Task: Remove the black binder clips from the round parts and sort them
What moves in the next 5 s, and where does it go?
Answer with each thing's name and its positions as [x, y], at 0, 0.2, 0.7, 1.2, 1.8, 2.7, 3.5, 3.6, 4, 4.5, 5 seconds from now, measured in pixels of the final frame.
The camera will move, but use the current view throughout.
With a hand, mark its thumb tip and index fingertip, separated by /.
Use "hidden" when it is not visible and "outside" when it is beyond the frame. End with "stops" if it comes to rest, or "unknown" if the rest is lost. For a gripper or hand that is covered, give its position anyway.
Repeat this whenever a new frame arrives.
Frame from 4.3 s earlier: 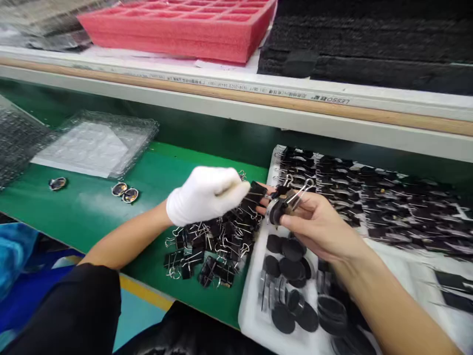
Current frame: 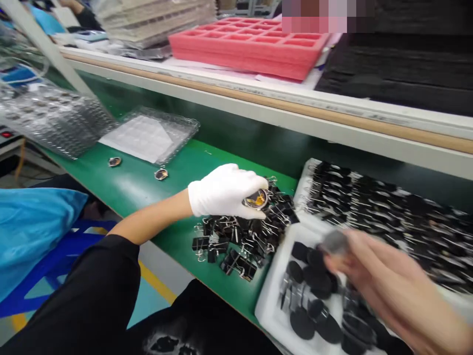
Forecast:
round silver watch case: [256, 198] [296, 214] [304, 203] [324, 196] [317, 213] [350, 184] [377, 194] [372, 197] [370, 195] [309, 219] [305, 223]
black round disc: [333, 242] [305, 210] [298, 207] [320, 202] [308, 216] [336, 191] [341, 189] [337, 192] [328, 191] [295, 220] [296, 225]
black binder clip: hidden hidden hidden [239, 187] [297, 201] [313, 197] [339, 205] [337, 207] [331, 209] [309, 215] [313, 225]
black binder clip: hidden hidden hidden hidden [267, 162] [267, 162] hidden hidden hidden [289, 198] [282, 213]
left hand: [263, 217]/[259, 189] [313, 232]/[290, 202] [307, 222]/[305, 189] [237, 191]/[222, 187] [293, 196]/[258, 200] [299, 206]/[273, 205] [281, 163]/[263, 163] [276, 163]/[262, 163] [279, 153]/[257, 157] [291, 179]/[275, 195] [284, 231]/[257, 209]
right hand: [345, 230]/[333, 244] [316, 201]/[308, 217] [299, 206]/[293, 195] [322, 198]/[314, 199] [305, 219]/[305, 208] [342, 186]/[336, 192] [347, 186]/[341, 191] [338, 188]/[333, 192] [333, 187]/[325, 186] [298, 220]/[289, 210] [296, 226]/[290, 224]

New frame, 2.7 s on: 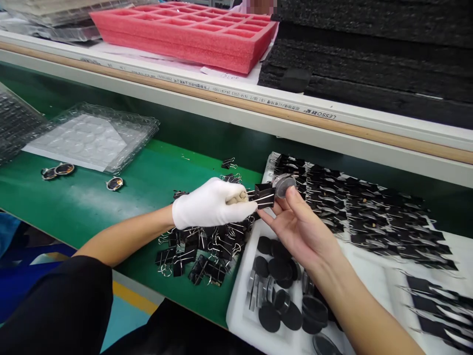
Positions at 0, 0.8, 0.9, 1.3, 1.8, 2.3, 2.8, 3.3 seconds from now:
round silver watch case: [283, 186] [288, 187] [285, 190] [277, 191] [249, 221] [252, 225] [281, 206] [277, 214]
black round disc: [285, 186] [290, 184] [287, 187] [278, 188] [250, 221] [253, 225] [283, 203] [278, 213]
black binder clip: [265, 195] [289, 199] [288, 202] [281, 205] [262, 215] [268, 223] [298, 205] [295, 212]
black binder clip: [227, 164] hidden hidden hidden [247, 199] [240, 214] [254, 204] [263, 218]
left hand: [253, 206]/[230, 209] [244, 160]/[228, 162] [240, 160]/[228, 161] [241, 150]/[222, 155] [244, 180]/[232, 197] [243, 233]/[218, 213] [239, 210]/[219, 206] [247, 225]/[228, 223]
right hand: [288, 182]/[286, 187] [294, 180]/[291, 185] [287, 183]/[284, 187] [281, 184]/[276, 182] [251, 222]/[245, 212] [253, 226]/[248, 225] [281, 205]/[275, 199] [279, 217]/[271, 211]

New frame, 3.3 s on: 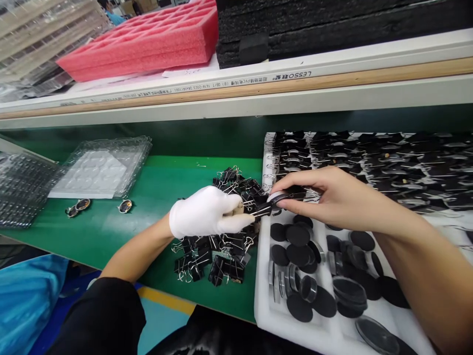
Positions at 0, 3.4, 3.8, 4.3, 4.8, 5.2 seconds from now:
round silver watch case: [126, 206] [197, 188] [249, 188] [253, 194] [266, 178] [269, 175]
black round disc: hidden hidden [270, 181] [257, 192] [268, 177] [270, 174]
left hand: [249, 217]/[231, 219] [201, 198]/[194, 183] [255, 196]/[247, 178] [259, 201]/[259, 172] [254, 204]/[237, 204] [236, 172]/[223, 188]

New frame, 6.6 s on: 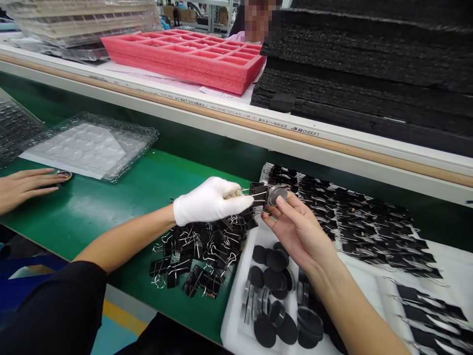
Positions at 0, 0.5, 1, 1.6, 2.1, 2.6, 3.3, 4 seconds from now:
round silver watch case: [276, 196] [276, 198] [293, 195] [265, 221] [262, 231] [283, 216] [279, 230] [275, 209]
black round disc: [278, 195] [277, 196] [294, 192] [266, 220] [263, 230] [284, 214] [280, 228] hidden
black binder clip: [259, 194] [262, 198] [296, 207] [281, 225] [280, 232] [300, 214] [296, 229] [293, 209]
black binder clip: hidden hidden hidden [253, 210] [249, 219] [261, 218] [265, 231] [262, 212]
left hand: [253, 200]/[228, 206] [257, 204]/[237, 213] [241, 218]/[224, 217] [251, 224]/[220, 212] [248, 234]/[216, 222] [254, 227]/[228, 226] [257, 244]/[232, 237] [262, 210]/[244, 228]
right hand: [276, 196]/[278, 194] [273, 199]/[279, 197] [297, 184]/[289, 189] [260, 223]/[252, 216] [255, 233]/[248, 230] [276, 217]/[275, 212] [276, 236]/[272, 230] [278, 206]/[307, 175]

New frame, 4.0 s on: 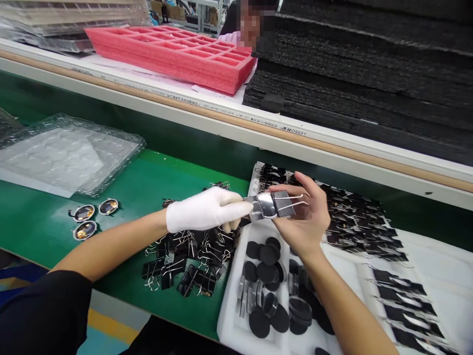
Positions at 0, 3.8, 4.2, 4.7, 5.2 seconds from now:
round silver watch case: [109, 206] [177, 207] [238, 205] [252, 201] [264, 198]
black round disc: hidden [291, 249] [256, 203] [254, 201] [266, 197]
left hand: [255, 207]/[238, 224] [193, 214]/[185, 191] [252, 213]/[240, 192] [240, 205]/[234, 188] [227, 234]/[219, 234]
right hand: [269, 202]/[296, 171] [297, 257]/[294, 252] [263, 206]/[260, 200] [254, 201]/[250, 198] [264, 194]/[261, 193]

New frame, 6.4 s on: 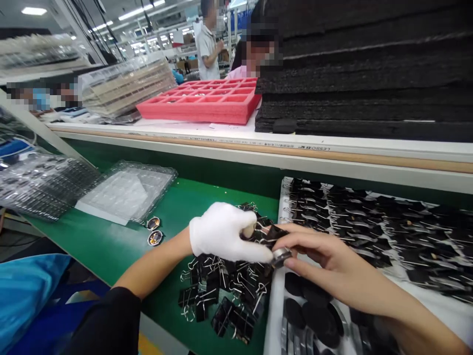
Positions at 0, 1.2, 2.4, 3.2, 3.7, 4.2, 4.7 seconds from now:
round silver watch case: [280, 258] [287, 225] [291, 221] [223, 208] [221, 209] [221, 209] [226, 193]
black round disc: [282, 258] [288, 224] [291, 220] [223, 206] [221, 208] [220, 208] [227, 191]
black binder clip: hidden [209, 208] [209, 208] [209, 208] [209, 208] [209, 208] [217, 188]
left hand: [266, 252]/[241, 235] [211, 172]/[205, 183] [210, 177]/[208, 184] [207, 182]/[207, 188] [208, 182]/[208, 188] [209, 181]/[210, 187] [205, 225]/[193, 225]
right hand: [281, 258]/[272, 254] [287, 224]/[279, 210] [287, 235]/[284, 212] [220, 212]/[226, 205] [215, 215]/[224, 207] [215, 216]/[219, 206] [219, 197]/[230, 193]

